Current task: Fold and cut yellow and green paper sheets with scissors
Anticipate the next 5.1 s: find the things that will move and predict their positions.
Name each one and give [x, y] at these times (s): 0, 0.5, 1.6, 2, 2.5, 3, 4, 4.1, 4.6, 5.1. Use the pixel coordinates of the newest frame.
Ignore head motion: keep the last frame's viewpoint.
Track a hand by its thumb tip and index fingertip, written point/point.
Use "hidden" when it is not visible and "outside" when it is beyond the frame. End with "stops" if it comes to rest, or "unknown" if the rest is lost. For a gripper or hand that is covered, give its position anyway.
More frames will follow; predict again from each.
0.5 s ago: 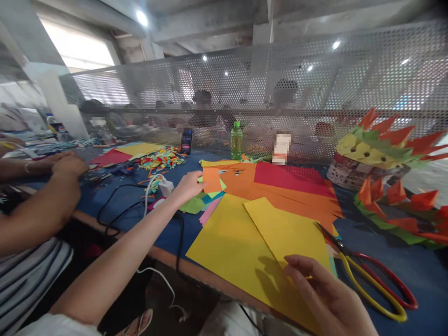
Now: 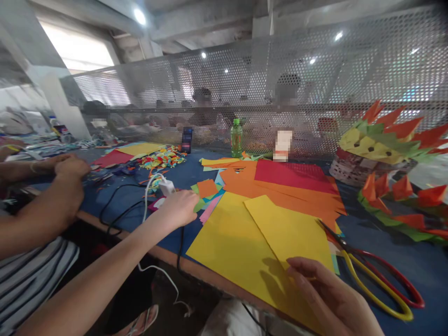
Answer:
small green paper square: [199, 204] [219, 201] [362, 247] [360, 251] [355, 248] [346, 248] [326, 225] [324, 226] [321, 228] [321, 229]
yellow paper strip: [279, 231] [279, 231] [292, 248] [275, 238] [276, 238] [287, 233] [287, 224] [284, 225] [280, 224] [279, 224]
stack of yellow paper strips: [277, 238] [277, 238] [294, 256] [277, 244] [279, 244] [266, 244] stops
left hand: [192, 212]/[197, 208] [208, 197]/[206, 199] [281, 242]/[294, 235] [282, 235]/[288, 226] [279, 234]/[283, 224] [282, 213]/[284, 221] [260, 211]/[259, 212] [255, 212]/[251, 213] [256, 206]/[242, 209] [255, 200]/[237, 206]
right hand: [296, 276]/[289, 268] [290, 277]/[283, 271] [364, 266]/[354, 253] [366, 268]/[356, 271] [358, 264]/[351, 270] [356, 262]/[351, 250] [339, 233]/[337, 235] [335, 234]/[334, 236] [332, 236]/[334, 240] [335, 237]/[334, 239]

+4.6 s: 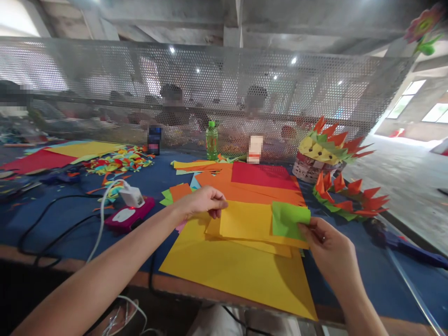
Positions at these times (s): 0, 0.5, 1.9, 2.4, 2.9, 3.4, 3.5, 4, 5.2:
small green paper square: [290, 220] [290, 221] [282, 231] [283, 231] [282, 230] [291, 215] [271, 224] [251, 226] [244, 223]
yellow paper strip: [258, 222] [257, 222] [251, 230] [252, 230] [253, 225] [256, 220] [247, 220] [273, 219] [270, 217]
left hand: [236, 207]/[222, 211] [235, 202]/[217, 209] [226, 216]/[229, 206] [222, 217]/[232, 204] [231, 197]/[228, 211] [239, 210]/[232, 213] [239, 210]/[231, 213] [241, 213]/[236, 215] [244, 216]/[239, 218]
right hand: [299, 226]/[300, 230] [301, 227]/[300, 228] [293, 236]/[295, 238] [294, 236]/[295, 238] [293, 235]/[294, 237] [296, 229]/[301, 237] [280, 232]/[282, 240] [259, 227]/[262, 238] [253, 226]/[254, 236]

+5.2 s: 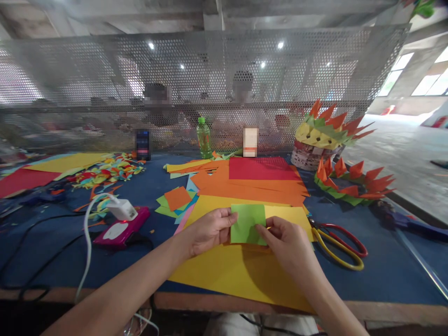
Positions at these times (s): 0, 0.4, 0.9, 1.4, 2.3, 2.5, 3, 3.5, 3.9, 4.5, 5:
small green paper square: [248, 224] [248, 224] [240, 211] [243, 215] [235, 220] [234, 217] [227, 209] [223, 204] [212, 195] [212, 196] [212, 198]
yellow paper strip: [274, 214] [275, 213] [272, 210] [280, 214] [282, 217] [281, 211] [265, 200] [260, 191] [246, 175] stops
scissors with red and yellow handles: [329, 239] [329, 239] [329, 239] [329, 239] [329, 239] [329, 239] [322, 235] [309, 256] [269, 235] [255, 230] [251, 230]
left hand: [247, 217]/[241, 219] [245, 214]/[245, 217] [236, 201]/[237, 202] [238, 207]/[236, 209] [248, 222]/[251, 209] [247, 218]/[246, 210] [237, 208]/[237, 201] [234, 202]/[230, 189] [223, 191]/[219, 185] stops
right hand: [257, 225]/[259, 236] [256, 225]/[261, 236] [265, 239]/[261, 253] [266, 227]/[266, 223] [256, 226]/[255, 228] [258, 231]/[252, 231] [336, 243]/[330, 233] [305, 267]/[294, 241] [268, 237]/[255, 229] [249, 229]/[246, 232] [243, 231]/[243, 231]

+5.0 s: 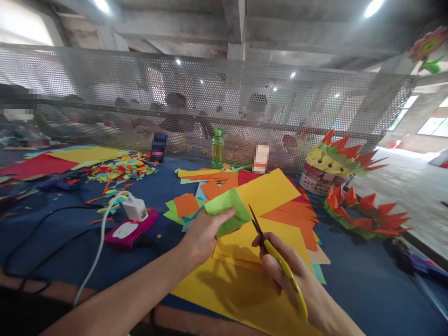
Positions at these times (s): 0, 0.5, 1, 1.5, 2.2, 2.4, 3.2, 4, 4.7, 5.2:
small green paper square: [227, 211] [230, 212] [230, 213] [230, 213] [231, 215] [231, 215] [232, 218] [235, 223] stops
yellow paper strip: [265, 193] [266, 195] [266, 196] [267, 195] [268, 197] [254, 202] [255, 208] [259, 216] [255, 213] [249, 211]
left hand: [241, 209]/[237, 199] [242, 210]/[240, 199] [243, 211]/[240, 200] [242, 211]/[240, 201] [245, 213]/[242, 204] [245, 213]/[242, 204] [245, 216]/[248, 209] [248, 221]/[250, 212] [248, 223]/[251, 214] [248, 222]/[252, 215]
right hand: [260, 250]/[256, 250] [260, 250]/[258, 254] [258, 251]/[257, 255] [257, 250]/[257, 259] [256, 253]/[258, 260] [256, 255]/[258, 260] [261, 267]/[259, 259] [260, 261]/[258, 257] [256, 258]/[260, 262] [257, 263]/[260, 259]

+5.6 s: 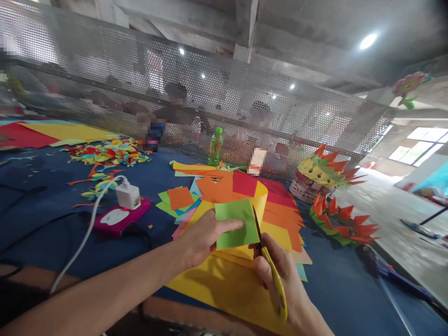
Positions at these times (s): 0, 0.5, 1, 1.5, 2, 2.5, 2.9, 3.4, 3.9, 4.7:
small green paper square: [236, 223] [237, 226] [238, 227] [240, 231] [239, 232] [232, 222] [233, 224] [239, 240] [234, 233] [242, 238]
yellow paper strip: [260, 202] [265, 210] [254, 203] [263, 209] [262, 216] [275, 237] [275, 237] [275, 237] [281, 237] [291, 242]
scissors with red and yellow handles: [265, 252] [266, 251] [265, 251] [267, 253] [269, 254] [277, 257] [301, 254] [326, 267] stops
left hand: [250, 223]/[252, 220] [252, 226]/[254, 221] [251, 227]/[253, 222] [257, 233]/[257, 230] [257, 235]/[258, 229] [248, 221]/[249, 212] [245, 225]/[246, 221] [249, 247]/[253, 235] [246, 237]/[246, 229] [254, 244]/[254, 232]
right hand: [251, 258]/[253, 257] [252, 253]/[252, 258] [249, 257]/[257, 261] [251, 256]/[257, 263] [253, 253]/[263, 266] [271, 253]/[260, 258] [306, 257]/[304, 261] [271, 228]/[256, 221] [278, 222]/[278, 225] [262, 228]/[260, 230]

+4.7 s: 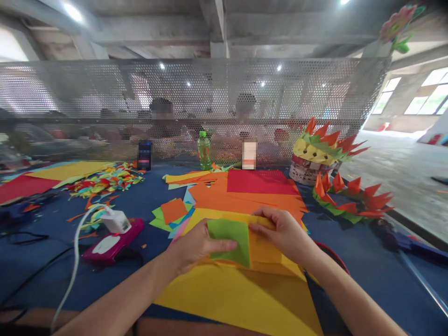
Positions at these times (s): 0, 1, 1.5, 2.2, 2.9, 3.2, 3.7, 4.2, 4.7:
small green paper square: [230, 242] [229, 231] [235, 223] [237, 223] [234, 234] [234, 233] [234, 225] [237, 226] [233, 225]
yellow paper strip: [265, 241] [253, 225] [254, 219] [250, 221] [242, 226] [244, 227] [256, 224] [258, 225] [246, 230]
left hand: [240, 246]/[243, 232] [239, 233]/[238, 231] [227, 214]/[231, 222] [223, 210]/[233, 222] [217, 211]/[228, 206] [217, 211]/[229, 205] [234, 231]/[234, 227] [233, 229]/[231, 230] [232, 227]/[230, 228]
right hand: [251, 226]/[252, 228] [239, 234]/[237, 224] [245, 224]/[242, 216] [248, 221]/[242, 214] [245, 230]/[236, 222] [246, 229]/[236, 222] [244, 230]/[245, 227] [246, 232]/[246, 230] [250, 223]/[239, 206]

